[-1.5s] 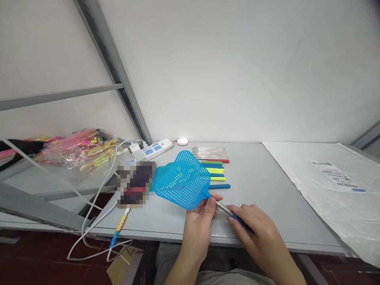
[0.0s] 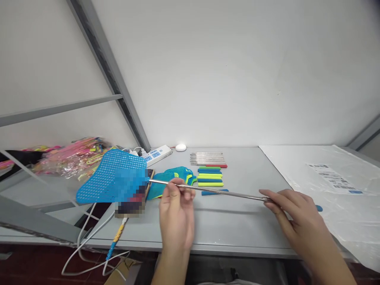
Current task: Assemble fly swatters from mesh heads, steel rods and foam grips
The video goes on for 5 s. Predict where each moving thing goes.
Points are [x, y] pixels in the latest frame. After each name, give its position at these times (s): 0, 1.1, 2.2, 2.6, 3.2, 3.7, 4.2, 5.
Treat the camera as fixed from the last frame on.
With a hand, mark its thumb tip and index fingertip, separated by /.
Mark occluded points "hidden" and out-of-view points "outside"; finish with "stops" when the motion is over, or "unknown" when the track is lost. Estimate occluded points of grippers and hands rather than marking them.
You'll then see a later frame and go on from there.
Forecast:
blue telescopic fly swatter: [199, 189] [189, 184] [183, 168] [175, 170] [171, 171] [169, 176] [174, 173] [171, 179]
left hand: [173, 182]/[181, 181] [141, 172]/[149, 173] [139, 151]/[143, 157] [158, 161]/[167, 164] [146, 161]/[155, 163] [206, 182]/[212, 182] [209, 181]/[213, 182] [167, 174]/[173, 179]
right hand: [266, 205]/[261, 193] [283, 200]/[280, 199] [300, 198]/[297, 197] [291, 197]/[289, 195] [279, 197]/[280, 194] [269, 203]/[269, 201] [269, 200]/[271, 200] [267, 205]/[269, 205]

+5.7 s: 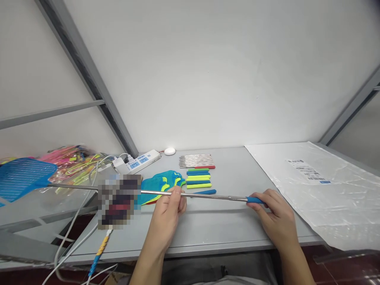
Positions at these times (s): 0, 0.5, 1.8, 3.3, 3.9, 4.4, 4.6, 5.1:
blue telescopic fly swatter: [151, 192] [155, 186] [186, 199] [210, 197] [210, 191] [249, 175] [248, 172] [245, 170]
left hand: [179, 187]/[177, 210] [176, 180]/[186, 188] [89, 199]/[116, 179] [194, 188]/[208, 183] [199, 179]/[213, 177] [208, 203]/[210, 194] [196, 204]/[197, 192] [196, 208]/[198, 199]
right hand: [250, 200]/[250, 200] [260, 202]/[260, 199] [264, 208]/[262, 203] [238, 218]/[241, 212] [230, 212]/[226, 210] [257, 184]/[257, 189] [253, 180]/[253, 184] [247, 174]/[253, 179]

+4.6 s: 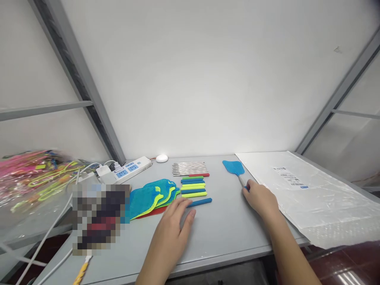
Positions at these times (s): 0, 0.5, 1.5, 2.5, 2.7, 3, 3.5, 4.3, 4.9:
blue telescopic fly swatter: [241, 180] [237, 179] [231, 159] stops
blue foam grip: [199, 203] [199, 203] [195, 209] [226, 193] [222, 190] [221, 189] [225, 191] [230, 196] [228, 195]
steel telescopic rod: hidden [187, 164] hidden [187, 147] [195, 141] [219, 148] [235, 151] [245, 159] [238, 162]
left hand: [195, 215]/[195, 202] [194, 220]/[195, 210] [185, 217]/[189, 217] [232, 194]/[223, 201] [229, 191]/[223, 199] [231, 190]/[221, 197] [234, 193]/[223, 197] [239, 196]/[227, 203] [237, 192]/[226, 200]
right hand: [246, 188]/[247, 192] [240, 183]/[246, 186] unknown

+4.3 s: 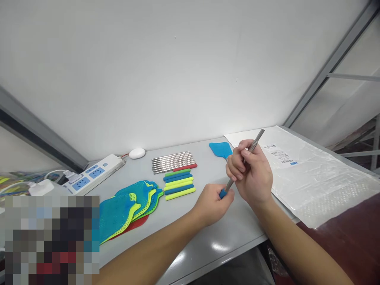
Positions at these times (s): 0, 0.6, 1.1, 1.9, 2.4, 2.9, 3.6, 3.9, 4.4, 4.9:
blue foam grip: [223, 193] [220, 192] [216, 189] [216, 188] [217, 188] [217, 189] [234, 182] [247, 187] [243, 184] [240, 188]
steel telescopic rod: [245, 160] [234, 167] [220, 171] [217, 179] [215, 177] [211, 179] [246, 164] [250, 164] [250, 166] [244, 163]
left hand: [233, 191]/[220, 201] [230, 187]/[218, 199] [230, 181]/[221, 193] [228, 179]/[221, 193] [228, 179]/[222, 192] [227, 180]/[231, 188] [238, 193]/[229, 201] [245, 210]/[231, 217] [243, 209]/[230, 210] [239, 205]/[228, 213]
right hand: [242, 150]/[242, 152] [242, 148]/[234, 155] [225, 166]/[218, 173] [220, 167]/[219, 180] [221, 167]/[217, 173] [219, 173]/[220, 185] [259, 151]/[253, 155] [262, 146]/[256, 152] [262, 148]/[256, 153] [247, 151]/[243, 151]

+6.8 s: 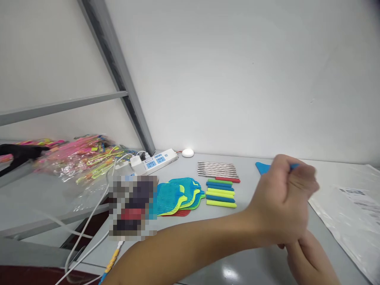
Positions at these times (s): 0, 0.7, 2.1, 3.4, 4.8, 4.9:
blue foam grip: [294, 168] [269, 174] [182, 256] [230, 251] hidden hidden
steel telescopic rod: hidden hidden [192, 228] [246, 234] [245, 234] [247, 237]
blue mesh swatter head: [166, 199] [166, 199] [166, 199] hidden [302, 226] [307, 230]
left hand: [314, 167]/[309, 182] [275, 168]/[286, 191] [186, 268]/[192, 267] [243, 243]/[246, 253] [231, 244]/[238, 231] [231, 244]/[239, 232]
right hand: [275, 230]/[278, 241] [282, 225]/[284, 244] [187, 227]/[185, 226] unknown

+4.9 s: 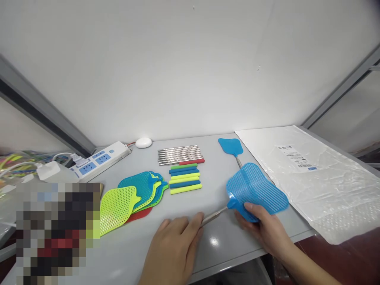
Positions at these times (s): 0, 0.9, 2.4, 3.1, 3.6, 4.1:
blue foam grip: hidden hidden [230, 234] outside hidden hidden
steel telescopic rod: [211, 217] [213, 221] [215, 208] [222, 276] [222, 279] outside
blue mesh swatter head: [256, 192] [255, 192] [193, 163] [179, 207] [164, 215] outside
left hand: [195, 231]/[203, 215] [200, 235]/[207, 223] [220, 214]/[227, 209] [202, 246]/[220, 247] [209, 267]/[224, 261] [114, 280]/[153, 260]
right hand: [244, 201]/[254, 220] [236, 206]/[241, 222] [230, 235]/[222, 228] [228, 282]/outside outside outside

